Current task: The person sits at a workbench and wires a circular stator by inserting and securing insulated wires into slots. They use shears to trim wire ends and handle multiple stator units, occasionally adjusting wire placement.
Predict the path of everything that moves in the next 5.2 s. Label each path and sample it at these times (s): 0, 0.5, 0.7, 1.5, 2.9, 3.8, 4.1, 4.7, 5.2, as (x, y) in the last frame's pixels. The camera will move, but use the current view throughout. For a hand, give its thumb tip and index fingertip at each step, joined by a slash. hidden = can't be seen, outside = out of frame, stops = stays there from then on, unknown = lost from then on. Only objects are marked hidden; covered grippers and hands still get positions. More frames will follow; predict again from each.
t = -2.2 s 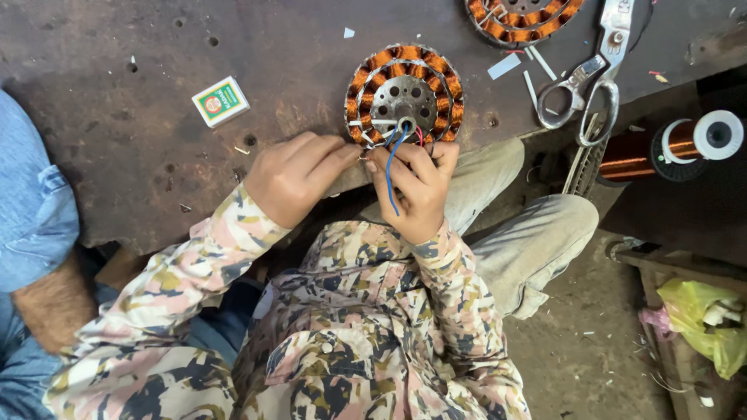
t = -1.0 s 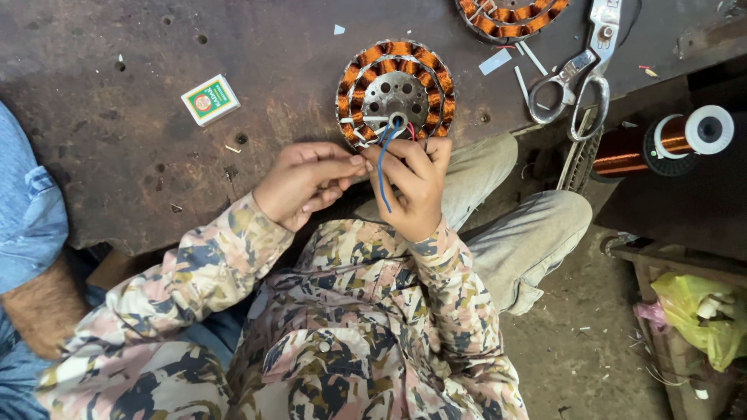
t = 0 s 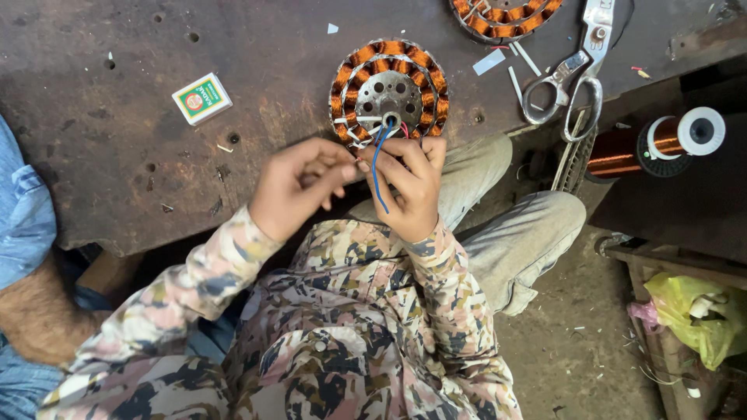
copper-wound stator with white sleeves and red leads: (389, 96) (389, 96) (389, 96) (389, 96) (384, 67) (358, 98) (375, 82) (385, 91) (384, 88)
blue insulated wire: (373, 168) (370, 167) (370, 167) (371, 164) (312, 126) (349, 117) (372, 132) (390, 139) (393, 132)
left hand: (348, 172)/(349, 164) (347, 164)/(356, 165) (348, 174)/(352, 170) (356, 157)/(355, 141) (338, 104)/(334, 73) (352, 93)/(356, 59) (352, 92)/(357, 43) (363, 86)/(374, 62) (369, 91)/(376, 55)
right hand: (368, 165)/(364, 152) (371, 165)/(363, 152) (372, 166)/(363, 153) (374, 168)/(371, 153) (355, 104)/(347, 65) (390, 78)/(374, 32) (391, 64)/(389, 47) (413, 73)/(416, 57) (409, 76)/(411, 55)

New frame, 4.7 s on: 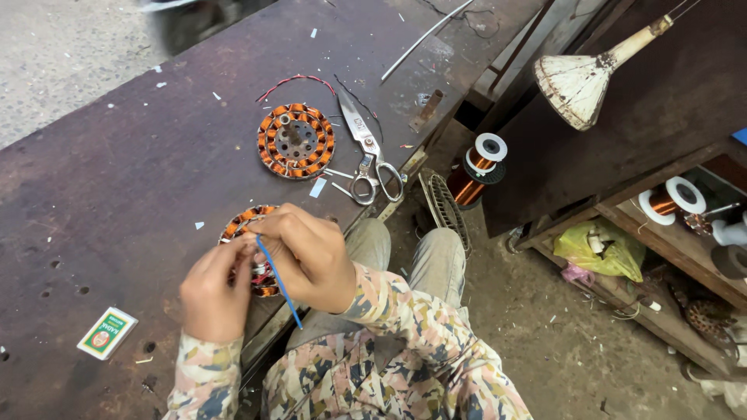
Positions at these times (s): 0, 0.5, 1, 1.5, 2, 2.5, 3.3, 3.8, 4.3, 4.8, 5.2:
blue insulated wire: (273, 274) (272, 269) (301, 260) (346, 245) (376, 238) (388, 236) (406, 242) (271, 252) (257, 280) (312, 218) (345, 207)
left hand: (248, 255)/(247, 237) (256, 255)/(246, 232) (255, 260)/(252, 239) (270, 269)/(257, 250) (267, 266)/(260, 249) (270, 260)/(261, 243) (276, 267)/(263, 244) (262, 265)/(249, 250) (261, 258)/(249, 256) (268, 260)/(250, 237) (279, 274)/(263, 246)
right hand: (265, 232)/(260, 224) (263, 235)/(256, 225) (286, 231)/(280, 219) (308, 222)/(313, 213) (337, 225)/(344, 213) (348, 225)/(355, 209) (368, 236)/(375, 225) (257, 271)/(267, 252) (241, 270)/(251, 267) (259, 254)/(265, 266) (310, 213)/(308, 233)

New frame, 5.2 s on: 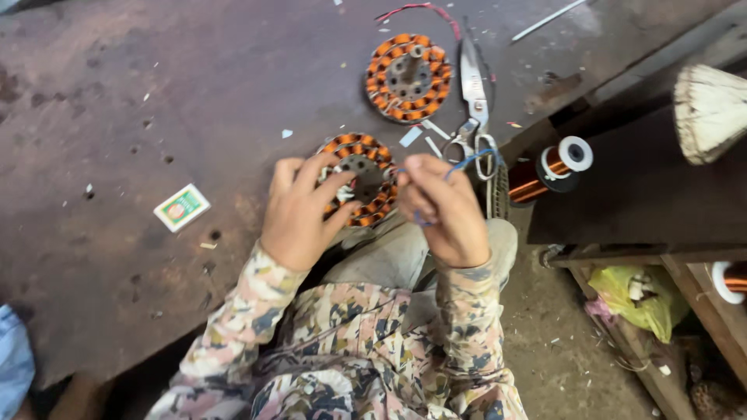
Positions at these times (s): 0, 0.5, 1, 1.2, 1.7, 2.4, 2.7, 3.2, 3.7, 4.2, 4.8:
copper-wound stator with white sleeves and red leads: (355, 180) (355, 182) (352, 182) (353, 181) (348, 180) (345, 183) (344, 183) (339, 177) stops
blue insulated wire: (453, 170) (473, 181) (414, 258) (429, 238) (468, 175) (462, 198) (427, 191) (374, 170) (374, 190) (371, 191) (373, 201)
left hand: (352, 211)/(348, 177) (352, 205)/(344, 181) (346, 196)/(343, 172) (353, 191)/(354, 173) (335, 194)/(342, 169) (321, 197)/(338, 176) (315, 193)/(328, 181) (315, 186)/(309, 175) (316, 199)/(307, 188) (318, 201)/(310, 191) (321, 208)/(314, 203)
right hand: (414, 163)/(403, 183) (408, 189)/(414, 193) (389, 194)/(394, 195) (394, 185)/(405, 192) (385, 171)/(394, 185) (379, 180)/(387, 192) (382, 186)/(392, 155) (357, 178)/(365, 137) stops

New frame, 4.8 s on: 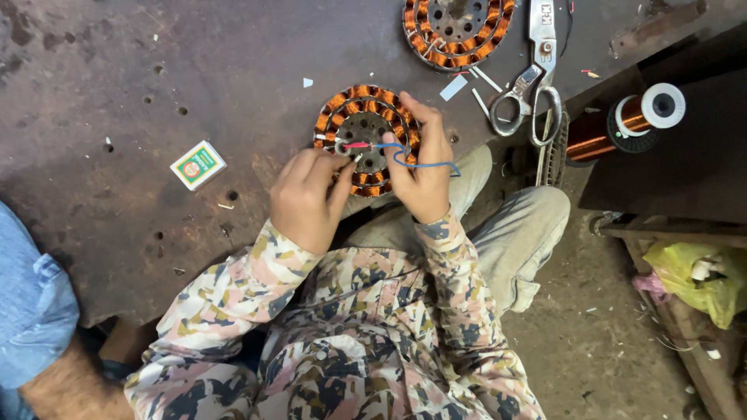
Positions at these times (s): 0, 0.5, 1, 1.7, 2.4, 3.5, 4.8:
left hand: (349, 170)/(341, 164) (354, 166)/(341, 158) (356, 168)/(345, 157) (353, 170)/(342, 156) (355, 160)/(355, 127) (356, 158)/(359, 134) (390, 171)/(399, 157)

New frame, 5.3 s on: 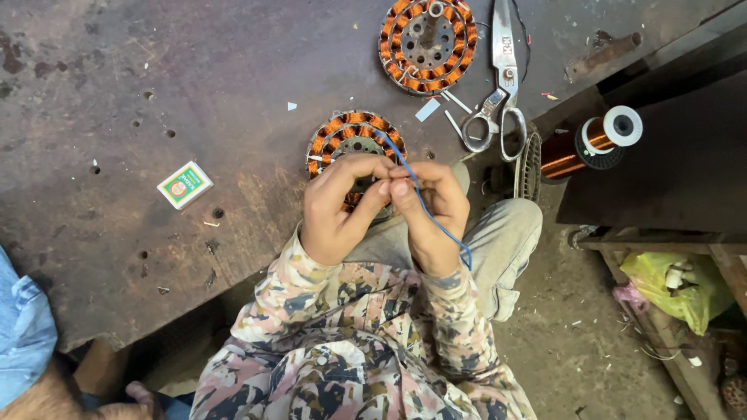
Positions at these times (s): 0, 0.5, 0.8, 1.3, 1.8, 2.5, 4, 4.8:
copper-wound stator with white sleeves and red leads: (356, 159) (356, 160) (356, 162) (356, 162) (349, 160) (276, 79) (274, 92) (274, 92)
copper-wound stator: (427, 44) (427, 44) (427, 44) (427, 44) (427, 44) (427, 44) (438, 50) (356, 151)
blue insulated wire: (430, 215) (443, 205) (435, 217) (455, 211) (501, 235) (489, 232) hidden (542, 16)
left hand: (381, 185)/(379, 172) (391, 193)/(384, 172) (368, 170)/(369, 162) (361, 215)/(359, 183) (350, 158)/(346, 148) (273, 86)/(268, 88) outside (388, 109)/(366, 147)
right hand: (401, 186)/(404, 172) (431, 181)/(418, 182) (426, 184)/(414, 187) (455, 184)/(429, 182) (509, 190)/(484, 195) (488, 172)/(473, 184) (548, 173)/(529, 175) outside

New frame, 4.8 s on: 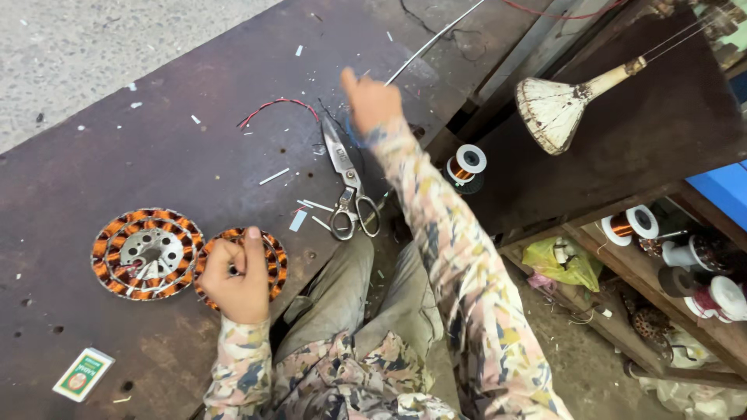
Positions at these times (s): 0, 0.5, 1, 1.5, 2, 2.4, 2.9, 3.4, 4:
blue insulated wire: (356, 123) (357, 101) stops
large metal shears: (351, 181) (351, 181) (345, 178) (322, 175) (284, 197) stops
thin black wire: (334, 123) (334, 123) (334, 123) (334, 123) (334, 123) (336, 126) (367, 194) (271, 363) (295, 363)
left hand: (254, 232)/(246, 267) (272, 245)/(256, 251) (258, 271)/(240, 248) (254, 286)/(233, 261) (224, 311)/(212, 295) (223, 338)/(215, 328) (104, 383)/(87, 376) outside (252, 305)/(236, 290)
right hand: (348, 87)/(341, 63) (318, 117)/(341, 104) (324, 171)/(339, 142) (299, 172)/(298, 139) (265, 187)/(266, 166) (331, 126)/(340, 119) (359, 194)/(359, 186) (267, 357)/(259, 363) (294, 348)/(286, 355)

